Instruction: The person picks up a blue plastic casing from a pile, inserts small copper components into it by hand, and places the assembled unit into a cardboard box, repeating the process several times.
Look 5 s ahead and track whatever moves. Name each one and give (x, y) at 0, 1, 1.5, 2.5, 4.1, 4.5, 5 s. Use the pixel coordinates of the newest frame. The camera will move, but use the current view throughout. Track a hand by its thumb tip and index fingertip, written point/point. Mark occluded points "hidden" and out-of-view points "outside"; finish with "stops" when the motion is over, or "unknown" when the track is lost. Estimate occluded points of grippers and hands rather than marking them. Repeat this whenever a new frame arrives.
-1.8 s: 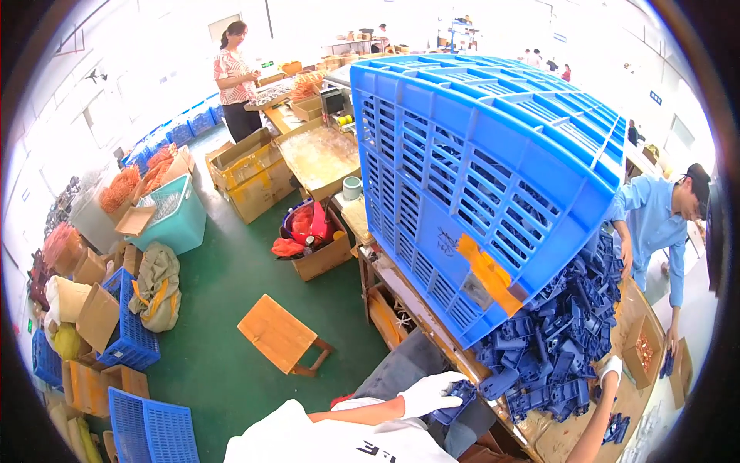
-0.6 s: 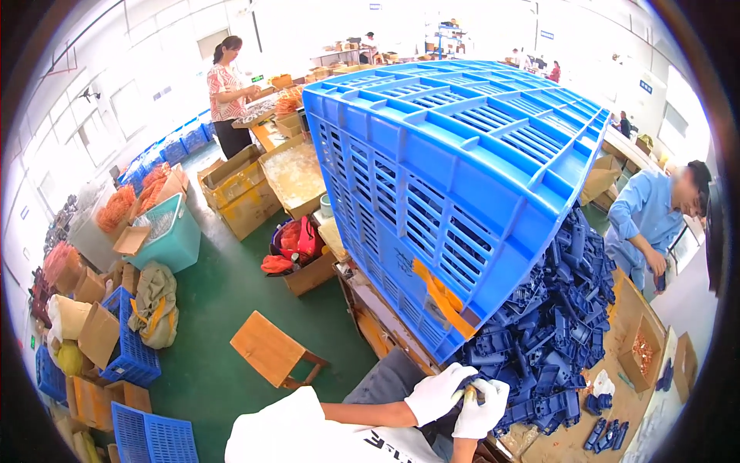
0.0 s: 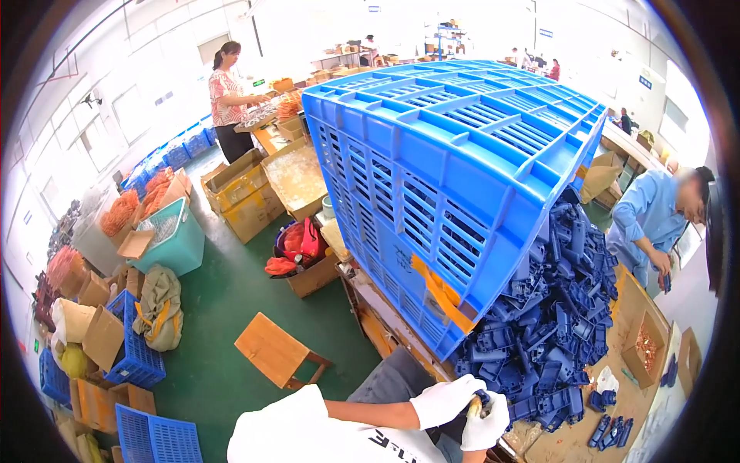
blue plastic casing: (481, 400) (478, 383) (477, 383) (480, 383) (484, 410) (486, 416) (515, 425)
left hand: (471, 399)/(482, 385) (475, 379)/(478, 368) (472, 380)/(479, 367) (494, 384)/(502, 374) (497, 417)/(515, 395) (497, 423)/(518, 400) (522, 436)/(551, 405)
right hand: (477, 399)/(483, 398) (462, 404)/(483, 383) (461, 399)/(480, 380) (482, 408)/(503, 388) (488, 425)/(506, 409) (489, 432)/(508, 415) (526, 434)/(544, 420)

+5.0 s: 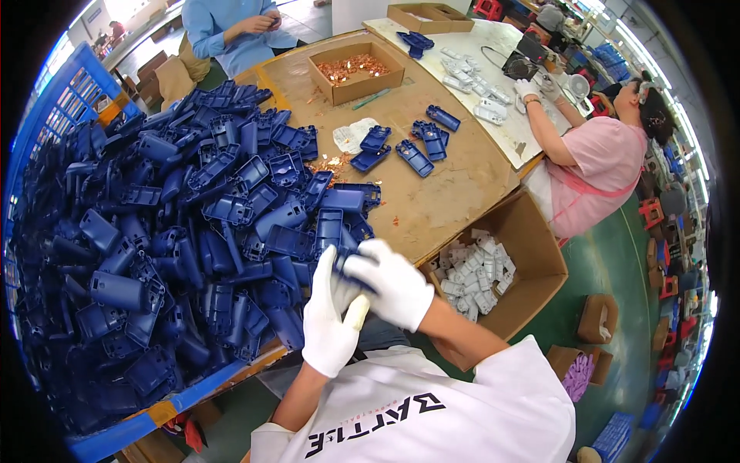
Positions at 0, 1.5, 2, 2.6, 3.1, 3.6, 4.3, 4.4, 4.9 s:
blue plastic casing: (354, 269) (406, 111) stops
blue plastic casing: hidden (326, 306) (315, 335) (312, 337) (309, 327) (308, 332) (298, 333) stops
left hand: (357, 298)/(330, 252) (327, 307)/(305, 277) (312, 337)/(297, 315) (311, 343)/(294, 320) (312, 336)/(284, 305) (311, 340)/(284, 311) (302, 341)/(281, 315) (301, 341)/(280, 315) (298, 337)/(299, 329)
right hand: (361, 281)/(350, 259) (352, 135)/(358, 128) (342, 137)/(354, 132) (349, 133)/(357, 132) (353, 139)/(357, 138) (357, 142)/(354, 141) (353, 155)/(347, 147) (354, 155)/(347, 147) (341, 158)/(339, 155)

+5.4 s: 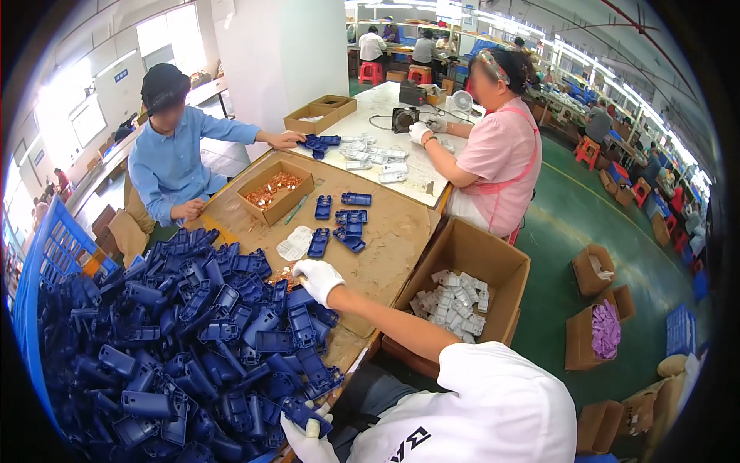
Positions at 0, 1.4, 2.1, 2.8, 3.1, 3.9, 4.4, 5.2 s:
blue plastic casing: (305, 417) (323, 420) (300, 396) (301, 397) (303, 397) (298, 400) (304, 397) (311, 354)
left hand: (315, 417)/(293, 402) (328, 415)/(305, 407) (312, 396)/(284, 387) (313, 394)/(285, 385) (312, 395)/(284, 385) (311, 400)/(287, 394) (299, 402)/(292, 391) (305, 357)/(285, 341)
right hand: (301, 277)/(296, 274) (321, 259)/(318, 257) (307, 390)/(293, 388) (307, 393)/(301, 389) (307, 392)/(301, 389) (299, 396)/(293, 386) (308, 392)/(298, 388) (328, 349)/(310, 332)

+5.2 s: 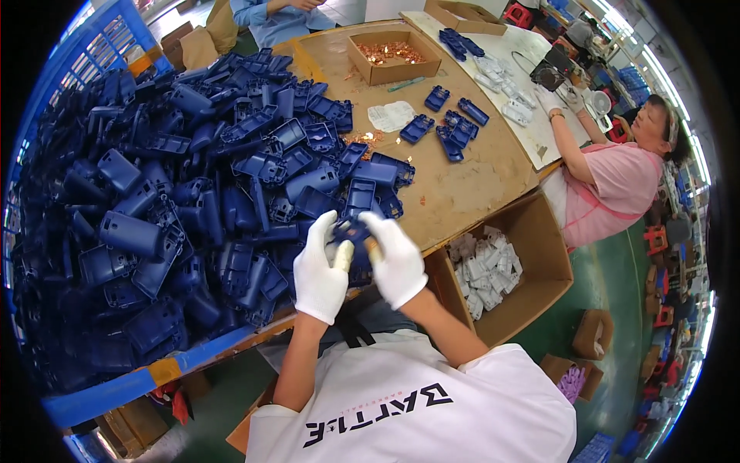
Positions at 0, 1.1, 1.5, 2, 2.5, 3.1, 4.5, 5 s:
blue plastic casing: (353, 243) (404, 124) hidden hidden hidden hidden hidden hidden
blue plastic casing: hidden (351, 259) (328, 246) (326, 285) (318, 266) (328, 275) (345, 257) (468, 95)
left hand: (344, 243)/(333, 214) (362, 253)/(356, 235) (342, 254)/(341, 245) (335, 287)/(331, 270) (332, 267)/(307, 246) (331, 278)/(313, 259) (337, 261)/(324, 235) (323, 303)/(323, 286)
right hand: (372, 245)/(366, 218) (406, 139)/(413, 129) (393, 177)/(386, 172) (402, 142)/(395, 142) (329, 254)/(324, 245) (329, 267)/(332, 243) (357, 252)/(348, 236) (407, 145)/(404, 118)

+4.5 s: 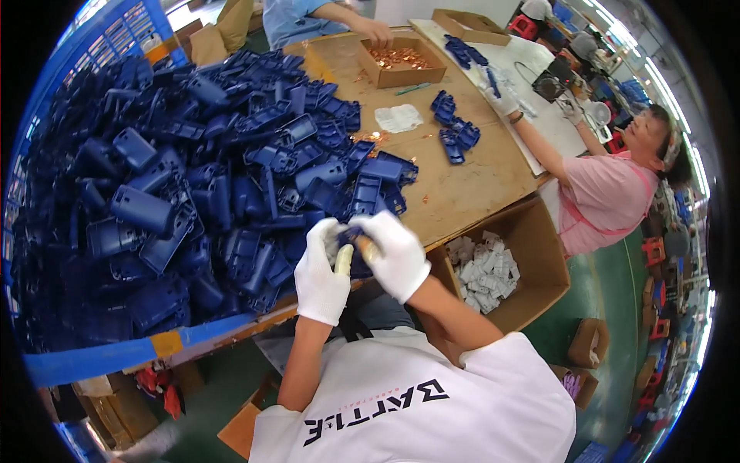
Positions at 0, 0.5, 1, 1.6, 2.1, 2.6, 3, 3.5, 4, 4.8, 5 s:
blue plastic casing: (353, 245) (475, 100) hidden hidden hidden hidden hidden hidden hidden hidden hidden
blue plastic casing: (382, 169) (382, 169) (401, 144) (336, 248) (311, 297) (316, 282) (325, 251) (325, 243) (336, 258) (338, 258) (343, 251)
left hand: (345, 249)/(333, 222) (328, 290)/(329, 274) (341, 294)/(342, 281) (316, 242)/(324, 226) (308, 300)/(318, 283) (322, 296)/(311, 281) (337, 262)/(314, 234) (338, 250)/(320, 227) (342, 263)/(331, 240) (332, 258)/(332, 244) (336, 251)/(334, 240)
right hand: (364, 241)/(357, 224) (415, 145)/(414, 119) (403, 161)/(405, 133) (381, 269)/(357, 260) (375, 133)/(368, 134) (376, 133)/(367, 131) (389, 124)/(384, 119) (341, 244)/(333, 234) (338, 254)/(338, 240) (352, 259)/(344, 242) (357, 262)/(348, 236)

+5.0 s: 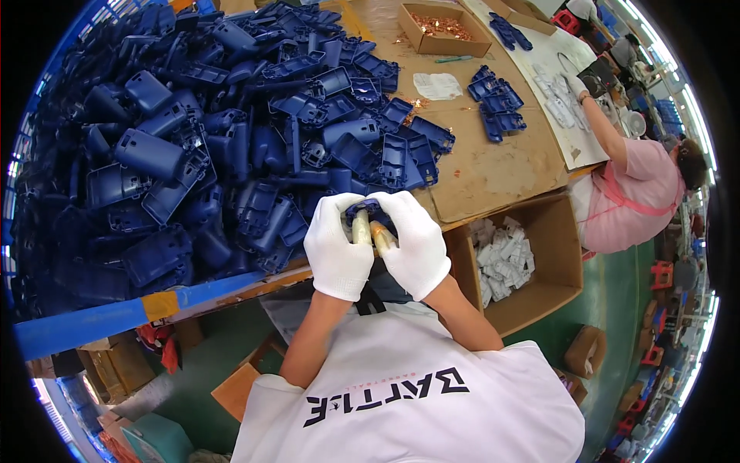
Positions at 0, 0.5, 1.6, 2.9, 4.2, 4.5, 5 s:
blue plastic casing: (367, 216) (359, 216) (344, 204) (367, 214) (353, 235) (348, 225) (358, 217)
left hand: (357, 216)/(356, 203) (350, 212)/(342, 201) (341, 205)/(333, 195) (355, 230)/(347, 196) (314, 214)/(361, 206) (312, 218)/(351, 208) (345, 215)/(373, 212)
right hand: (379, 230)/(372, 201) (365, 242)/(366, 212) (355, 232)/(353, 206) (364, 210)/(359, 196) (361, 238)/(367, 201) (350, 252)/(345, 217) (362, 261)/(355, 227)

